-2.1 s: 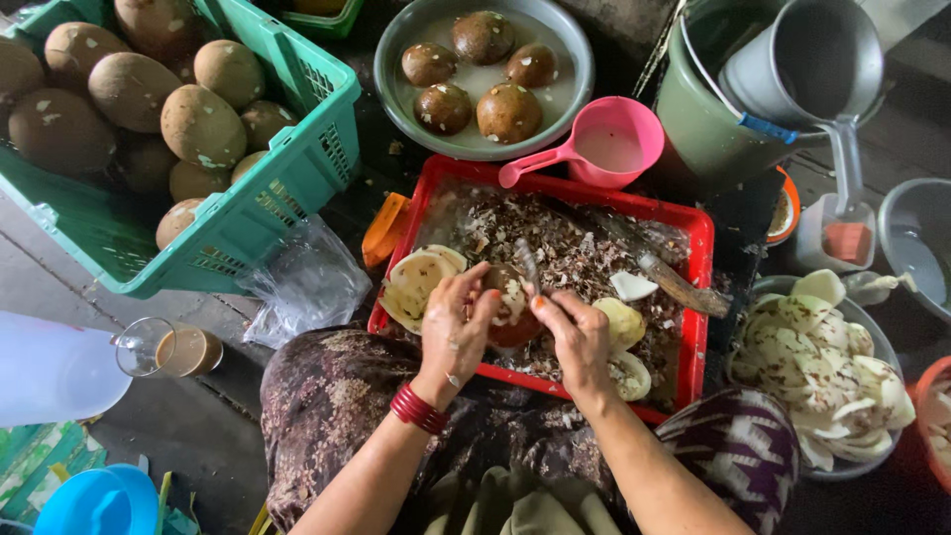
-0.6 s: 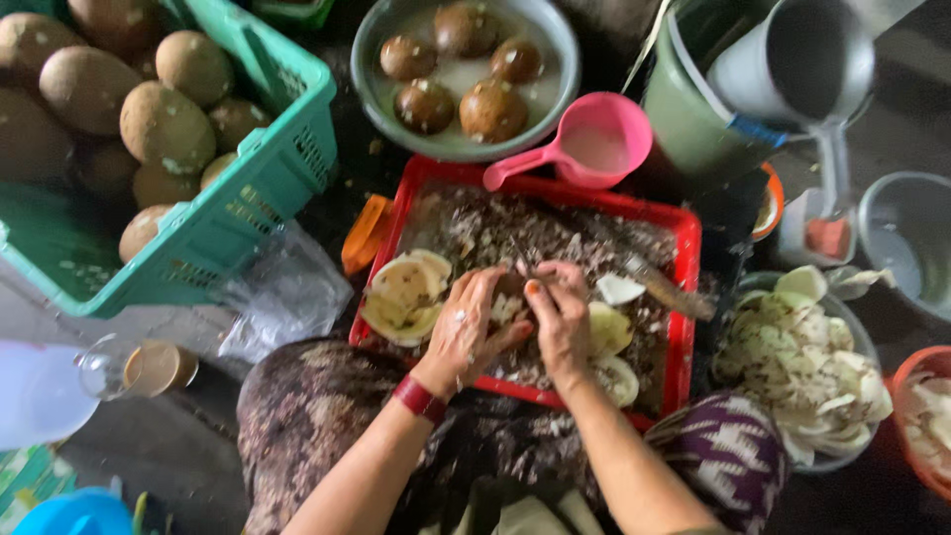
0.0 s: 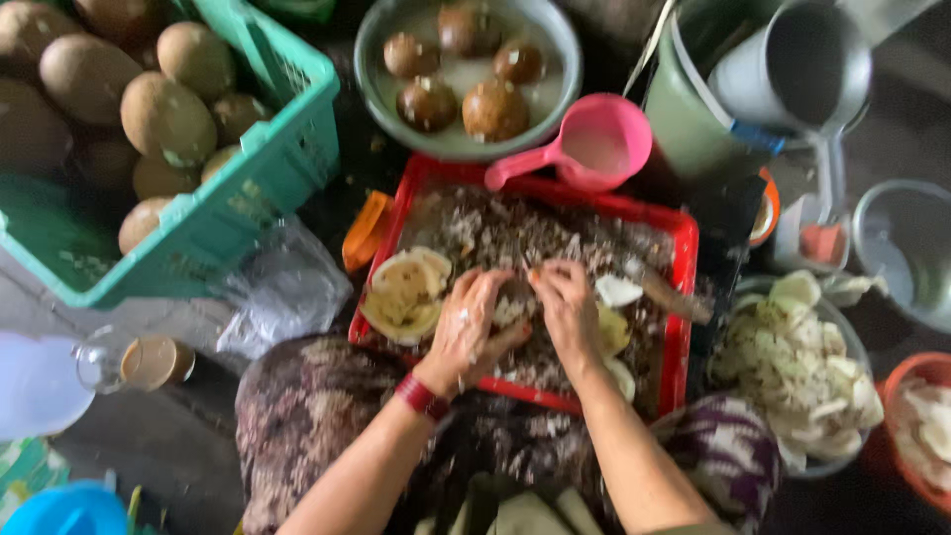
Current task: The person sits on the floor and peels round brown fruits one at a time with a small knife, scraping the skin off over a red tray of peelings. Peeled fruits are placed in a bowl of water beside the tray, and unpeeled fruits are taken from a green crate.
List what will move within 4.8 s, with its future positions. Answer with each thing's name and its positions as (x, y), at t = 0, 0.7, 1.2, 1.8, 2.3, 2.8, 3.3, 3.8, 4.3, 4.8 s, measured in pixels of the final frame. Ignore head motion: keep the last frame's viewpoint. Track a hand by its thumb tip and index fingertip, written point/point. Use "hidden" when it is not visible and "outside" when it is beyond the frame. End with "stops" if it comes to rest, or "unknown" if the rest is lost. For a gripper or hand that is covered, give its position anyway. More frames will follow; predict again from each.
round brown fruit: (508, 309) (509, 305) (491, 308) (500, 306) (489, 304) (496, 306) (494, 310) (502, 307) (495, 312) (503, 313)
small knife: (526, 269) (534, 263) (493, 282) (528, 267) (513, 267) (537, 242) (522, 268) (537, 283) (490, 292) (534, 277)
left hand: (523, 327)/(505, 272) (523, 333)/(510, 273) (516, 322)/(495, 282) (520, 325)/(499, 280) (523, 321)/(501, 277) (515, 323)/(498, 281) (503, 321)/(484, 265) (519, 331)/(494, 267) (515, 335)/(507, 270) (516, 340)/(510, 274)
right hand: (522, 285)/(519, 284) (532, 277)/(533, 274) (511, 298)/(515, 277) (520, 271)/(516, 267) (526, 275)/(529, 268) (537, 279)/(521, 272) (540, 284)/(522, 280) (532, 301)/(525, 286) (507, 311)/(504, 289) (529, 294)/(525, 285)

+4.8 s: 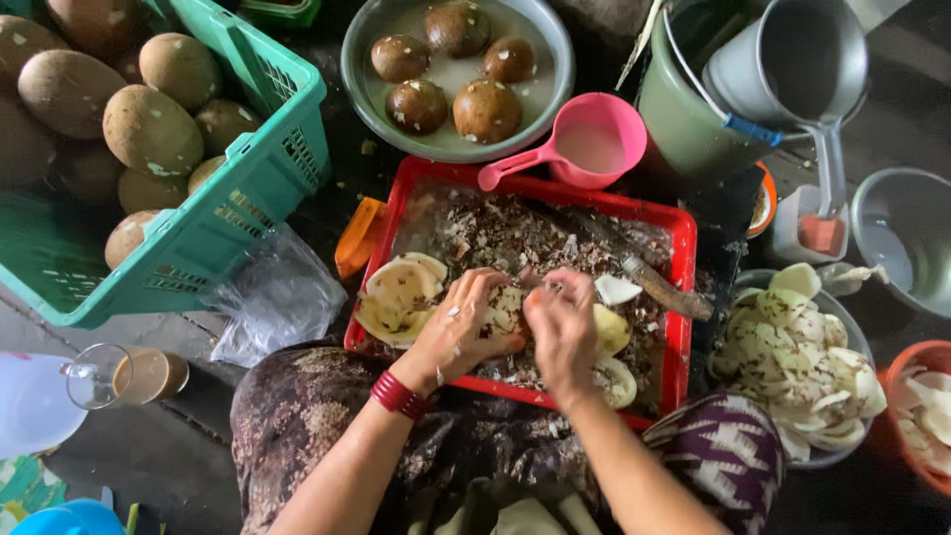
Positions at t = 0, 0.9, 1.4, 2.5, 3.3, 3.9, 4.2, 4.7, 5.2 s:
small knife: (530, 281) (533, 280) (516, 275) (531, 285) (546, 275) (543, 271) (542, 270) (566, 270) (591, 270)
left hand: (514, 346)/(506, 279) (515, 342)/(502, 278) (511, 346)/(507, 282) (507, 302)/(514, 275) (453, 124)/(445, 120) (689, 264)/(693, 258) (802, 371)/(822, 354) (819, 334)/(813, 301) (482, 222)/(476, 189)
right hand: (526, 298)/(522, 289) (520, 297)/(514, 282) (514, 297)/(515, 289) (542, 292)/(546, 285) (556, 293)/(557, 290) (541, 302)/(547, 297) (550, 291)/(548, 283) (547, 297)/(546, 291) (590, 276)/(588, 270)

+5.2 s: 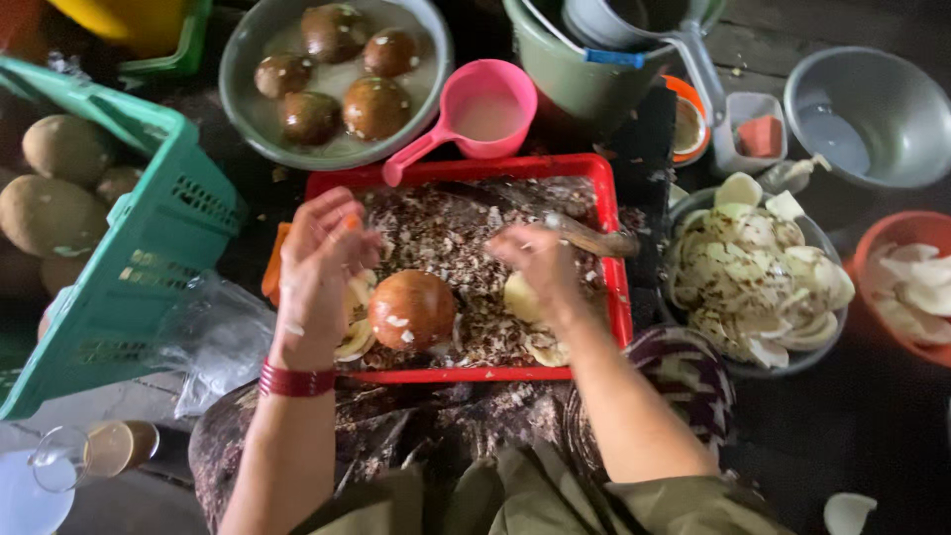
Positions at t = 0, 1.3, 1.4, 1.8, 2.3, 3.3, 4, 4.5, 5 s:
small knife: (498, 238) (450, 244) (440, 247) (396, 281) (431, 263) (428, 262) (416, 271) (411, 277) (429, 253)
left hand: (353, 221)/(345, 190) (393, 314)/(379, 286) (404, 318)/(382, 282) (417, 315)/(401, 305) (420, 311)/(406, 297) (422, 310)/(410, 294) (413, 314)/(394, 269) (432, 328)/(397, 273) (428, 326)/(403, 273)
right hand: (495, 244)/(497, 238) (440, 285)/(436, 271) (437, 283)/(432, 269) (415, 293)/(412, 272) (431, 278)/(436, 269) (434, 270)/(435, 269) (415, 277)/(409, 261) (428, 289)/(418, 275) (423, 285)/(417, 277)

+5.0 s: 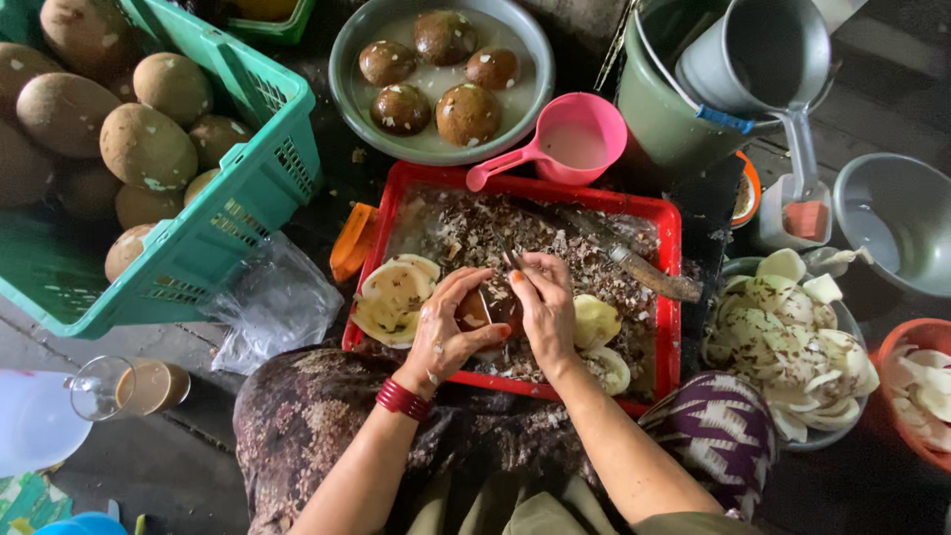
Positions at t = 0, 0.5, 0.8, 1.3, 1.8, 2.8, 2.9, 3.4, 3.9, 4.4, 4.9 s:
round brown fruit: (487, 312) (473, 309) (490, 309) (488, 314) (476, 312) (484, 318) (461, 311) (480, 312) (472, 311) (482, 309) (489, 314)
small knife: (513, 262) (460, 284) (508, 267) (506, 267) (498, 274) (449, 275) (444, 275) (503, 284) (477, 284) (504, 268) (503, 271)
left hand: (504, 331)/(485, 275) (500, 317)/(489, 268) (497, 330)/(484, 264) (494, 319)/(486, 281) (494, 324)/(484, 286) (500, 313)/(477, 289) (488, 303)/(468, 289) (481, 312)/(453, 279) (499, 320)/(472, 278) (494, 328)/(484, 276) (495, 325)/(489, 285)
right hand: (504, 291)/(493, 282) (490, 293)/(487, 271) (526, 281)/(510, 269) (497, 280)/(493, 272) (494, 285)/(490, 272) (479, 282)/(480, 271) (476, 284)/(477, 267) (517, 298)/(509, 298) (497, 299)/(490, 283) (491, 283)/(491, 266) (494, 287)/(495, 277)

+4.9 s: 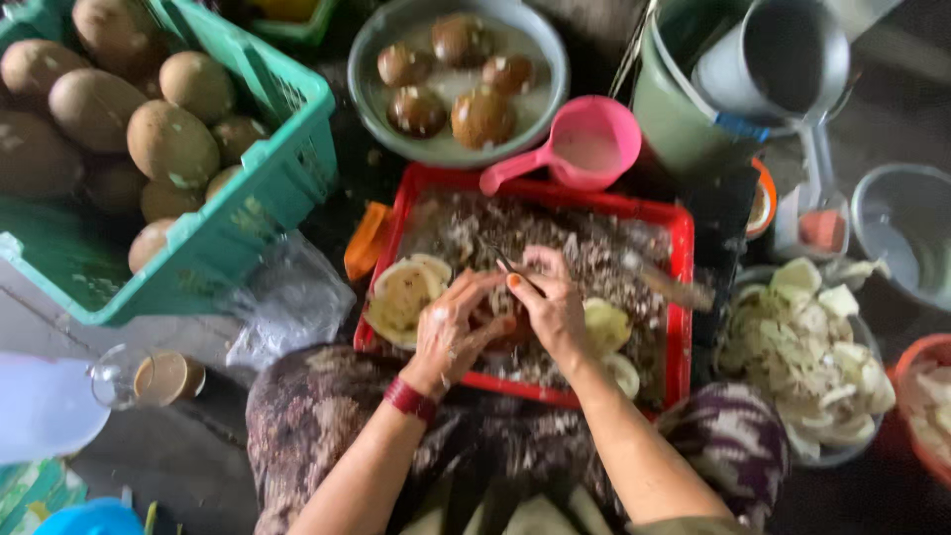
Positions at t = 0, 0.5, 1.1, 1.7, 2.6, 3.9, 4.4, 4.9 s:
small knife: (514, 273) (507, 273) (523, 274) (516, 271) hidden (591, 273) stops
left hand: (505, 327)/(500, 286) (511, 319)/(501, 276) (517, 321)/(497, 288) (520, 321)/(500, 288) (486, 207)/(439, 150) (423, 210)/(414, 187) (412, 267)/(412, 253) (411, 266)/(411, 255)
right hand: (505, 288)/(506, 279) (522, 287)/(516, 270) (509, 287)/(510, 278) (517, 284)/(511, 282) (492, 175)/(475, 150) (847, 315)/(867, 308) (665, 334)/(663, 327) (609, 354)/(598, 305)

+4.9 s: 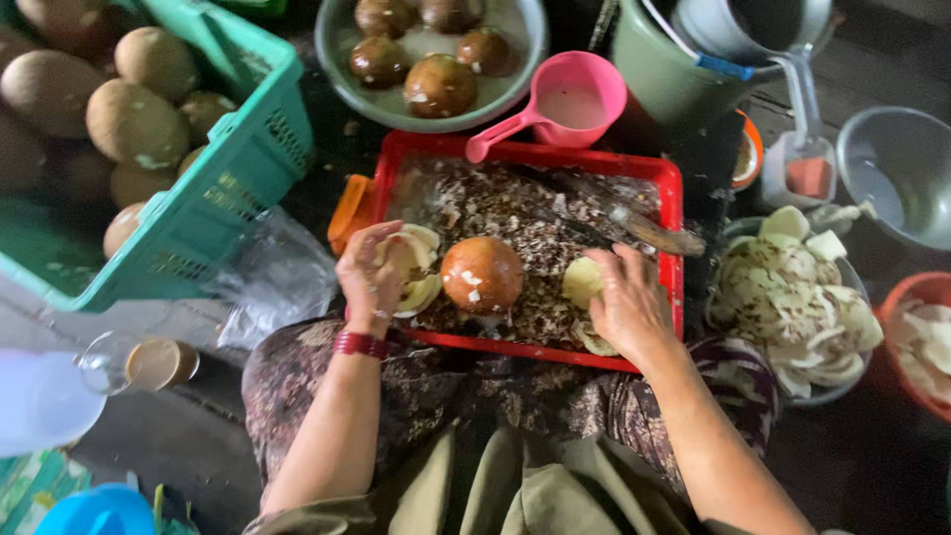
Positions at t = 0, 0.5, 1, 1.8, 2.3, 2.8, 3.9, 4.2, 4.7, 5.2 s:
small knife: (576, 229) hidden hidden hidden hidden hidden (569, 191) (535, 259) (541, 239) (516, 252)
pale yellow ball: (585, 281) (575, 217) (567, 205) stops
left hand: (397, 234)/(396, 222) (394, 233)/(390, 219) (484, 303)/(470, 239) (490, 312)/(473, 234) (493, 311)/(458, 233) (461, 285)/(433, 244) (506, 321)/(458, 254) (498, 321)/(454, 241) (508, 320)/(457, 241) (503, 320)/(449, 246)
right hand: (602, 310)/(589, 262) (568, 241)/(577, 223) (550, 281)/(553, 267) (612, 231)/(612, 199) (649, 240)/(638, 232) (611, 255)/(607, 229) (555, 248)/(556, 239) (518, 263)/(516, 251) (544, 265)/(527, 250) (529, 252)/(510, 251)

